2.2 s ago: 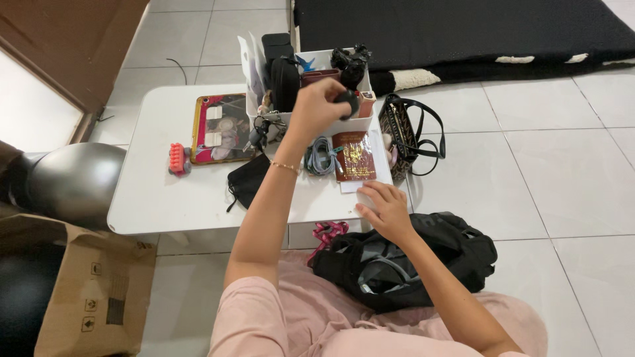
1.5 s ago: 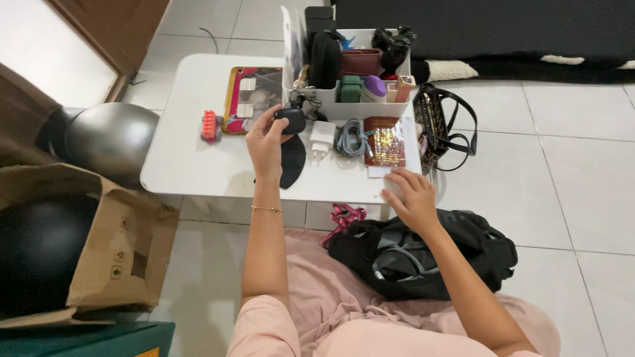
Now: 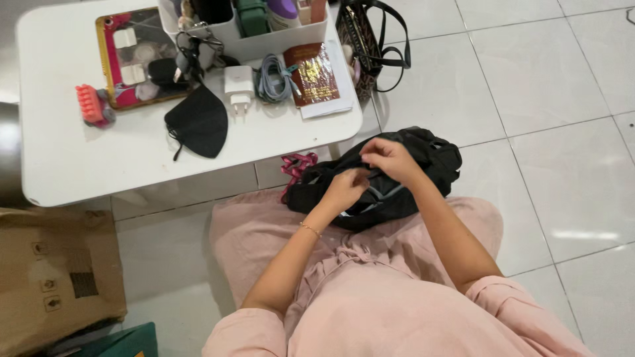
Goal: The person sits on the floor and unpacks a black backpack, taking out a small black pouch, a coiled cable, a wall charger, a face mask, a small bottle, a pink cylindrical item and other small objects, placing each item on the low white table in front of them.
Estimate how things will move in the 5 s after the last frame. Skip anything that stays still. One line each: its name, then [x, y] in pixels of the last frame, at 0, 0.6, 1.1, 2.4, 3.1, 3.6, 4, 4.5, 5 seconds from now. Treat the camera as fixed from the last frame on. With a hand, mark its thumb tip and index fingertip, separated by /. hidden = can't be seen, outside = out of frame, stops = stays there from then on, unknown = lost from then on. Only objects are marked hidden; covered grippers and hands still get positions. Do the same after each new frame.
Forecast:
black backpack: [377, 178] [377, 173] [380, 173] [375, 212] stops
small bottle with white cap: hidden hidden hidden [358, 172] [358, 172] [340, 161] [346, 152] [215, 108] [214, 96]
black face mask: [198, 122] [198, 122] [198, 122] [198, 122] [198, 122] [198, 122] [198, 122] [198, 122] [161, 131]
left hand: [365, 182]/[367, 177] [341, 204]/[342, 185] [347, 214]/[344, 194] [362, 181]/[360, 167] [346, 161]/[355, 176] [333, 158]/[333, 149] [348, 176]/[336, 152] [229, 114]/[208, 106] [227, 108]/[208, 99]
right hand: [366, 157]/[362, 154] [365, 200]/[364, 180] [362, 208]/[358, 197] [364, 171]/[356, 161] [375, 175]/[367, 161] [352, 171]/[349, 141] [348, 162]/[348, 136] [342, 167]/[340, 144] [345, 162]/[342, 139]

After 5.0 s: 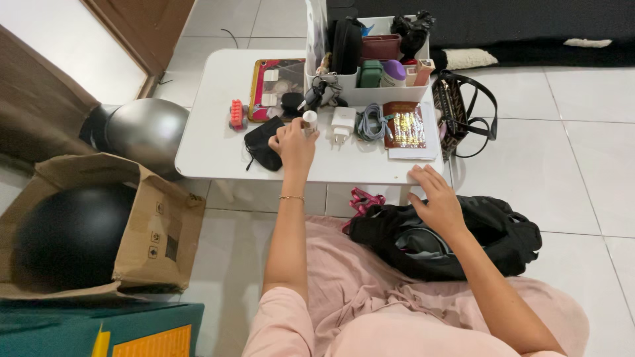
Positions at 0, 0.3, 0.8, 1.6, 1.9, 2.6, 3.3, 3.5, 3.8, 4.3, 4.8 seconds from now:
black backpack: [446, 238] [446, 238] [446, 238] [442, 221] [438, 222] [436, 232] stops
small bottle with white cap: [310, 123] [297, 120] [286, 118] stops
pink cylindrical tube: hidden hidden hidden hidden hidden [451, 227] [443, 225] [409, 182] [304, 148] [301, 141] [303, 140]
left hand: [318, 134]/[306, 125] [307, 132]/[293, 121] [384, 180]/[386, 174] [397, 244]/[406, 225] [394, 249]/[405, 228] [437, 221]/[442, 223] [437, 222]/[445, 234] [403, 187]/[408, 194] [303, 154]/[303, 159] [301, 148]/[298, 152] [300, 147]/[297, 148]
right hand: [411, 196]/[412, 175] [413, 197]/[413, 172] [444, 188]/[441, 183] [414, 247]/[404, 242] [403, 249]/[397, 241] [466, 230]/[455, 220] [458, 217]/[452, 206] [442, 215]/[444, 185] [409, 200]/[406, 181] [394, 199]/[390, 189] [398, 197]/[393, 189]

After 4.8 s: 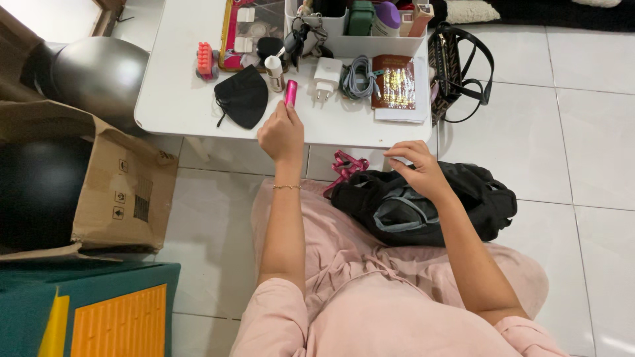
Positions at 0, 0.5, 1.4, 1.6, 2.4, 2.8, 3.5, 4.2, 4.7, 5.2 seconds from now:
black backpack: [425, 204] [425, 204] [423, 192] [423, 192] [423, 193] [424, 193] [428, 190] stops
left hand: [287, 105]/[284, 106] [293, 104]/[275, 96] [381, 208]/[376, 204] [384, 207]/[378, 200] [379, 225]/[377, 224] [380, 225]/[378, 224] [390, 205]/[392, 210] [385, 215]/[392, 208] [412, 206]/[407, 191] [404, 196]/[403, 190]
right hand: [391, 164]/[387, 156] [436, 159]/[433, 153] [408, 230]/[399, 228] [409, 233]/[400, 230] [401, 225]/[399, 214] [402, 226]/[401, 215] [408, 215]/[410, 203] [433, 195]/[434, 188] [422, 191]/[429, 195] [431, 194]/[435, 184]

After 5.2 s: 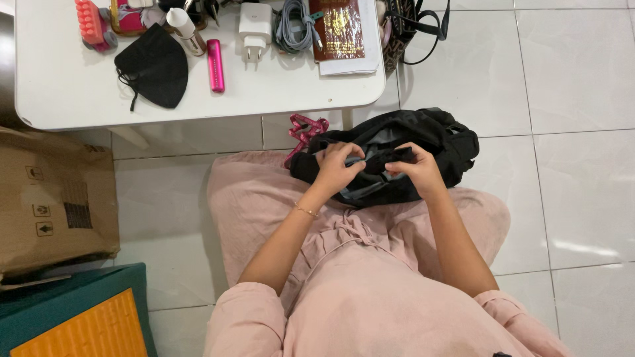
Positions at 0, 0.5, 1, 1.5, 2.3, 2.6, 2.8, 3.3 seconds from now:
tiny white dropper bottle: hidden hidden hidden hidden [381, 165] [385, 157] [383, 149] [294, 110]
left hand: [363, 170]/[361, 163] [345, 184]/[357, 159] [349, 196]/[361, 163] [352, 196]/[361, 165] [368, 164]/[367, 160] [373, 163]/[373, 153] [370, 154]/[370, 144] [298, 116]/[286, 107]
right hand: [390, 165]/[393, 154] [388, 171]/[398, 162] [383, 202]/[376, 190] [373, 185]/[363, 180] [392, 156]/[392, 155] [394, 166]/[392, 153] [391, 157]/[389, 141] [341, 131]/[343, 110]

